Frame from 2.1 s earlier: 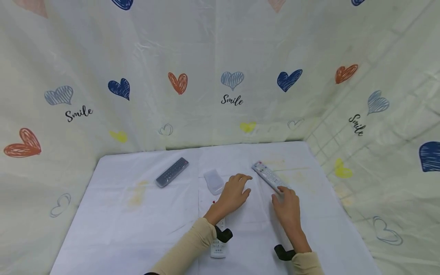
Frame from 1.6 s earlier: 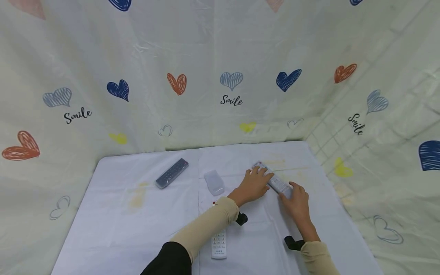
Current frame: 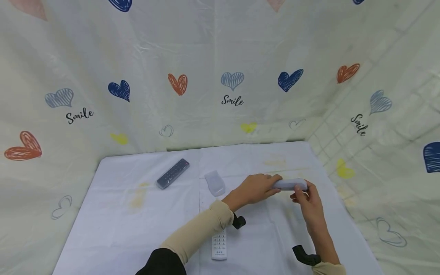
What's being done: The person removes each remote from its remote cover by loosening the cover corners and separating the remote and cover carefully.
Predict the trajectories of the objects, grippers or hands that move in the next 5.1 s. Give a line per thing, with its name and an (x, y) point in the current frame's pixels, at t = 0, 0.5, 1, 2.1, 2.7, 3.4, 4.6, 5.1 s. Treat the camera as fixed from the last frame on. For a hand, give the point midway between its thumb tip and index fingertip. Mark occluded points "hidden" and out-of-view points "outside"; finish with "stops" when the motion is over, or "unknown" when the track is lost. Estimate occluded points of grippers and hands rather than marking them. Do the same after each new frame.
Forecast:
light gray remote control: (280, 184) (272, 198) (255, 216) (237, 234) (231, 239) (236, 244) (223, 237) (222, 235)
translucent silicone remote cover: (280, 184) (272, 198) (255, 216) (237, 235) (231, 240) (236, 245) (222, 239) (221, 237)
left hand: (287, 187) (282, 195) (267, 198) (250, 206) (246, 214) (243, 219) (232, 211) (231, 208)
right hand: (303, 185) (297, 184) (276, 191) (253, 203) (250, 210) (249, 216) (240, 218) (240, 211)

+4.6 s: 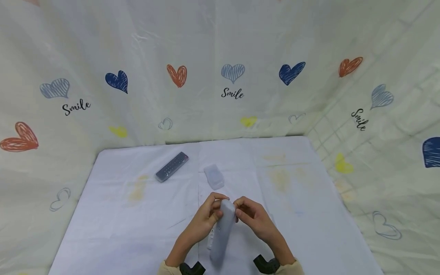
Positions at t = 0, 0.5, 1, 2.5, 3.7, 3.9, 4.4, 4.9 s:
light gray remote control: (223, 231) (221, 228) (225, 219) (223, 223) (228, 220) (228, 220) (226, 224) (223, 226)
left hand: (231, 205) (230, 202) (231, 195) (217, 195) (221, 194) (224, 195) (226, 200) (219, 198)
right hand: (239, 212) (240, 205) (234, 206) (229, 213) (235, 211) stops

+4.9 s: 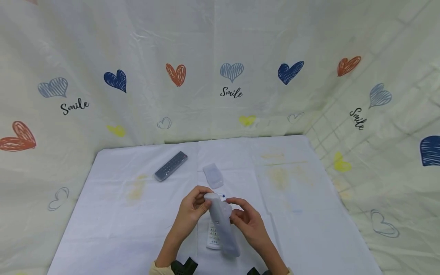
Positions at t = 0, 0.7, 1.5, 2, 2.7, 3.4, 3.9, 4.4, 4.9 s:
light gray remote control: (222, 225) (217, 213) (216, 212) (235, 210) (251, 212) (259, 213) (261, 215) (262, 218) (261, 219)
translucent silicone remote cover: (227, 238) (228, 227) (227, 227) (245, 223) (252, 223) (255, 224) stops
left hand: (218, 198) (203, 187) (201, 184) (227, 190) (258, 202) (256, 202) (256, 215) (258, 219) (258, 218)
right hand: (235, 209) (236, 216) (237, 220) (255, 214) (268, 216) (271, 220) stops

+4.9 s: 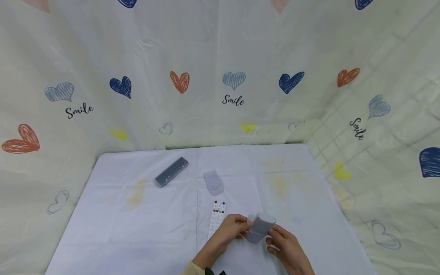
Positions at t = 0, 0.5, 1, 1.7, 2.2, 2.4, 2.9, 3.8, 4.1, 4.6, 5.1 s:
light gray remote control: (261, 226) (261, 226) (262, 227) (261, 229) (260, 230) (261, 230) (261, 229) (261, 228) (265, 224) (258, 207) (251, 202)
translucent silicone remote cover: (256, 234) (255, 234) (256, 235) (256, 236) (255, 236) (256, 237) (256, 237) (255, 237) (257, 235) (253, 228) (245, 222)
left hand: (258, 226) (257, 224) (256, 225) (256, 226) (256, 227) (255, 228) (254, 228) (253, 229) (256, 225) (252, 215) (247, 210)
right hand: (271, 228) (273, 229) (274, 231) (273, 235) (273, 237) (273, 238) (273, 238) (272, 239) (273, 234) (269, 220) (264, 206)

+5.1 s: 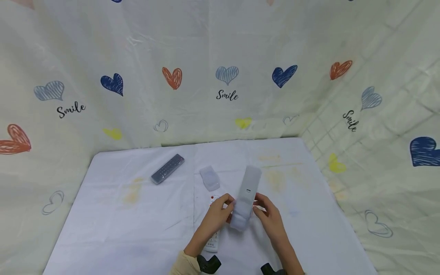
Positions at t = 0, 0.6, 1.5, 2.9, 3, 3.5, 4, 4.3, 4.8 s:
light gray remote control: (246, 197) (248, 193) (251, 185) (253, 188) (253, 189) (253, 190) (258, 192) stops
translucent silicone remote cover: (241, 217) (238, 207) (240, 200) (243, 206) (243, 206) (244, 207) (251, 209) stops
left hand: (243, 204) (238, 200) (245, 215) (243, 223) (242, 221) (241, 219) (248, 227) (248, 230) (248, 232)
right hand: (259, 200) (261, 180) (266, 172) stops

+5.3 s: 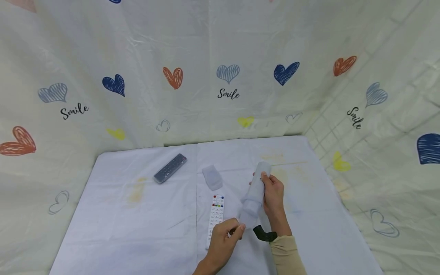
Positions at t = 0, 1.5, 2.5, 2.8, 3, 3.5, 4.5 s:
light gray remote control: (258, 187) (261, 194) (266, 195) (265, 190) (263, 189) (263, 190) (258, 194)
left hand: (249, 232) (251, 230) (254, 237) (256, 232) (252, 226) (248, 227) (247, 213)
right hand: (267, 172) (273, 174) (276, 175) (275, 171) (273, 169) (273, 169) (263, 175)

